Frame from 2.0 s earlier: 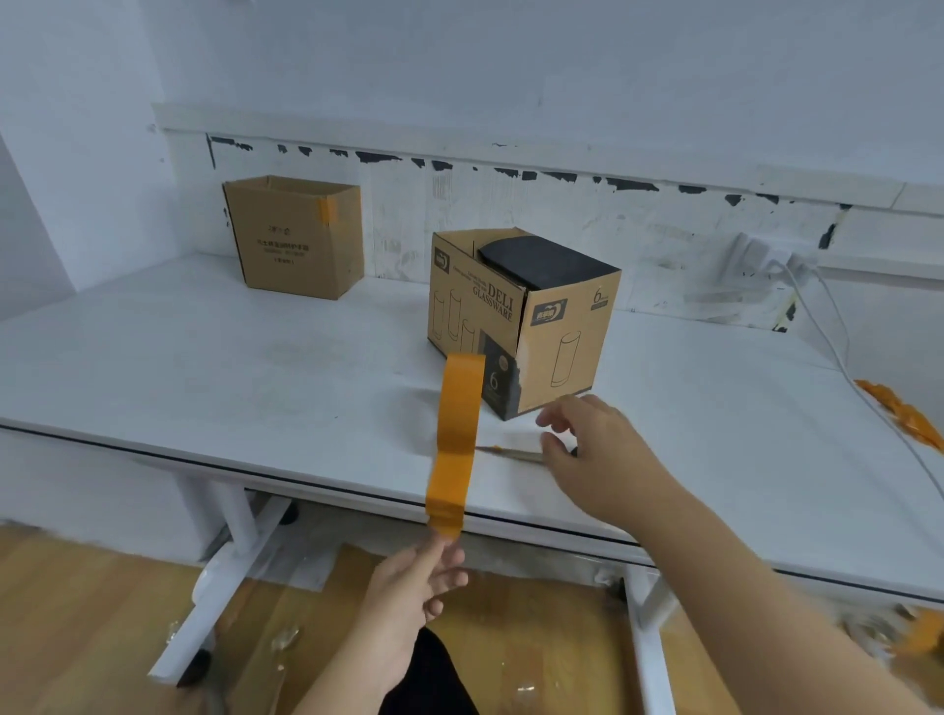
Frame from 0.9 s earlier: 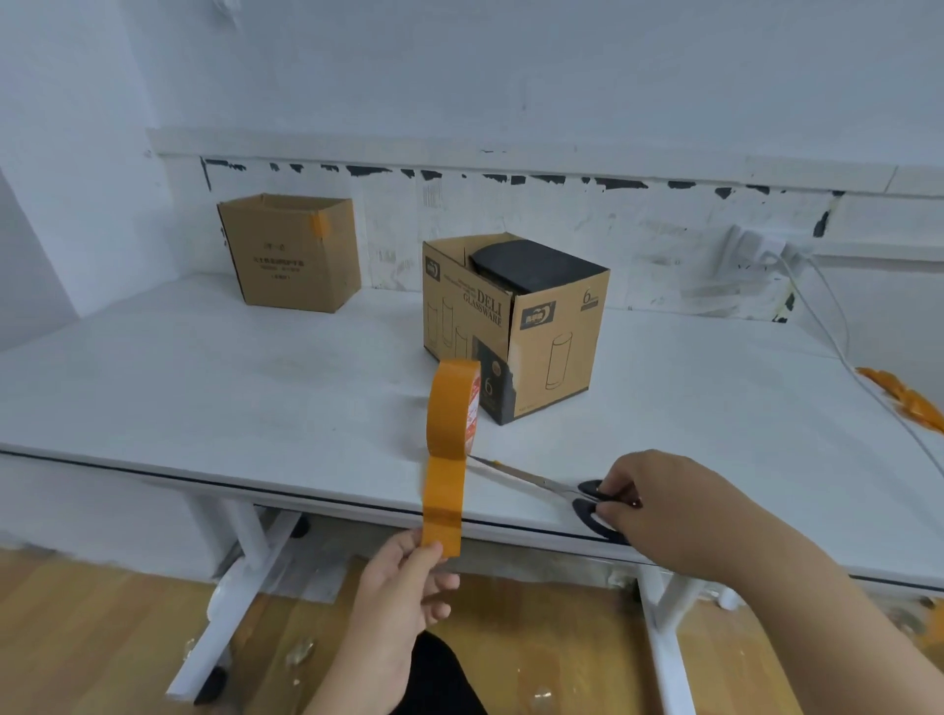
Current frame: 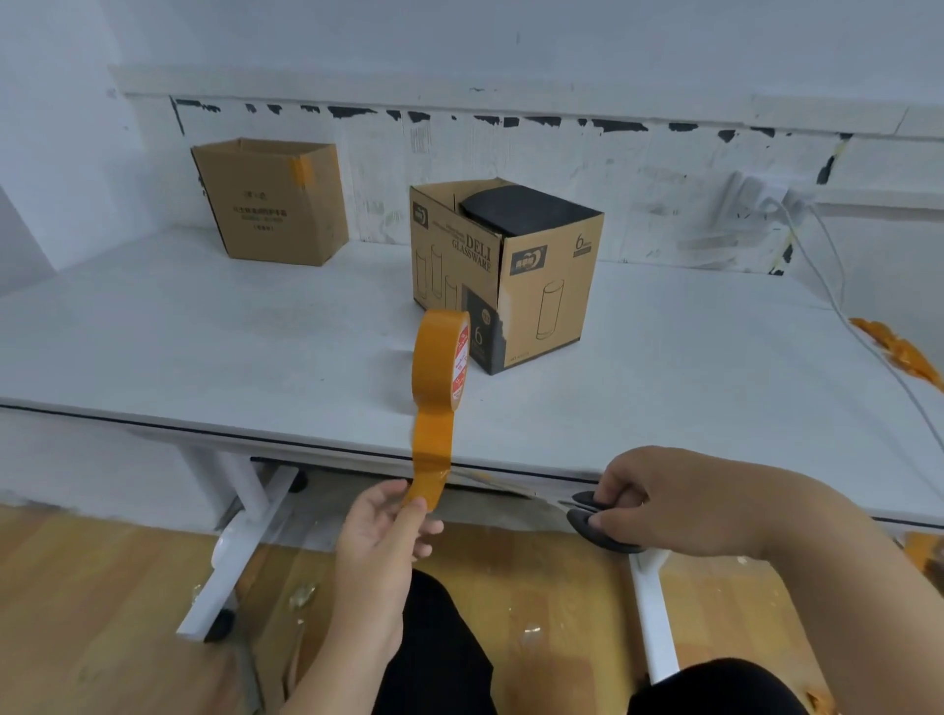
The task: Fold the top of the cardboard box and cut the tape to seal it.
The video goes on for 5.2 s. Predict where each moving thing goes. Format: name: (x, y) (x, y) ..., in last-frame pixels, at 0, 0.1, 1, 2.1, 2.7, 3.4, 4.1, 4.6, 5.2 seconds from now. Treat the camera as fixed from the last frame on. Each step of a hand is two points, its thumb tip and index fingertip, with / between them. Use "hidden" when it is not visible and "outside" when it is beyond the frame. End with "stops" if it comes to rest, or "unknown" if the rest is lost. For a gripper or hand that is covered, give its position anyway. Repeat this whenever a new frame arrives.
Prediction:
black-handled scissors: (558, 506) (552, 505) (539, 509) (509, 503) (553, 415) stops
short piece of orange tape: (425, 494) (425, 496) (427, 500) (427, 512) (445, 435) (499, 408) (509, 273) (502, 276) (503, 262)
left hand: (421, 501)/(411, 485) (423, 503)/(413, 487) (435, 516)/(417, 498) (430, 508)/(441, 516) (434, 429)/(450, 417) (505, 395)/(501, 386) (498, 263)/(499, 262) (494, 267)/(491, 276) (492, 248)/(492, 258)
right hand: (584, 513)/(598, 528) (579, 515)/(595, 530) (564, 517)/(600, 533) (525, 492)/(569, 523) (589, 415)/(583, 398) (491, 391)/(492, 380) (524, 264)/(526, 270) (518, 270)/(518, 274) (522, 247)/(524, 254)

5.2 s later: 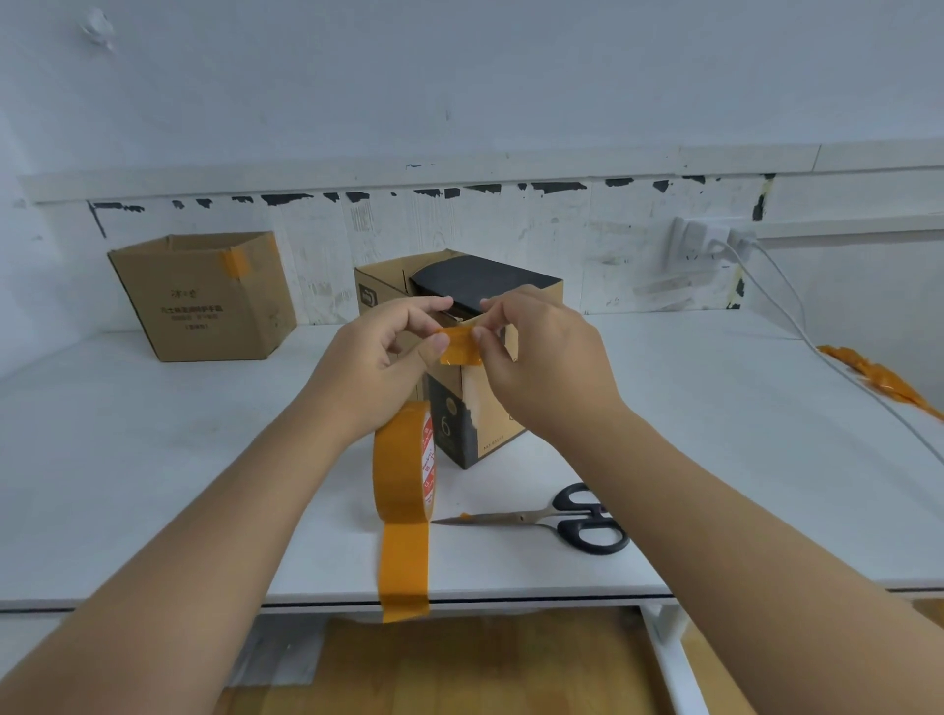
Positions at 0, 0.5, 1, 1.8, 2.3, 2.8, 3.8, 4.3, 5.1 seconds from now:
left hand: (446, 332)/(447, 342) (444, 330)/(447, 340) (452, 325)/(454, 330) (451, 320)/(466, 309) stops
right hand: (479, 326)/(482, 333) (476, 325)/(481, 333) (474, 317)/(485, 331) (477, 321)/(475, 316) (469, 325)/(470, 320) (472, 349)/(473, 317) (460, 334)/(468, 315) (464, 323)/(465, 320) (470, 316)/(466, 319)

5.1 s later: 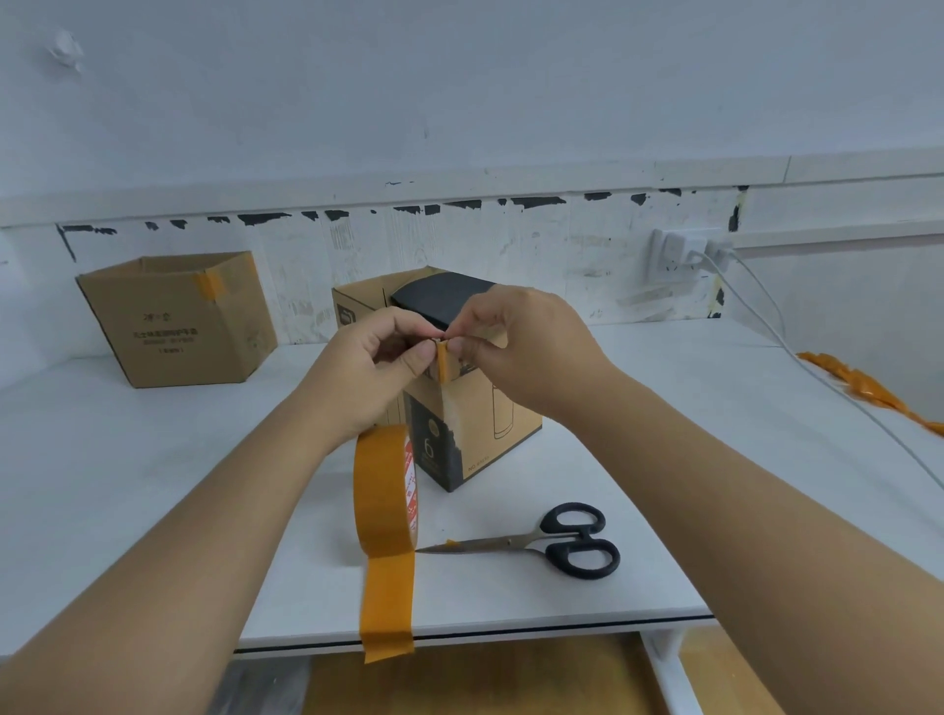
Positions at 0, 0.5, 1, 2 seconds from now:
left hand: (432, 344)/(448, 330) (436, 346)/(451, 329) (432, 366)/(448, 332) (434, 372)/(447, 330)
right hand: (450, 336)/(446, 339) (446, 344)/(446, 340) (447, 361)/(448, 335) (454, 369)/(450, 337)

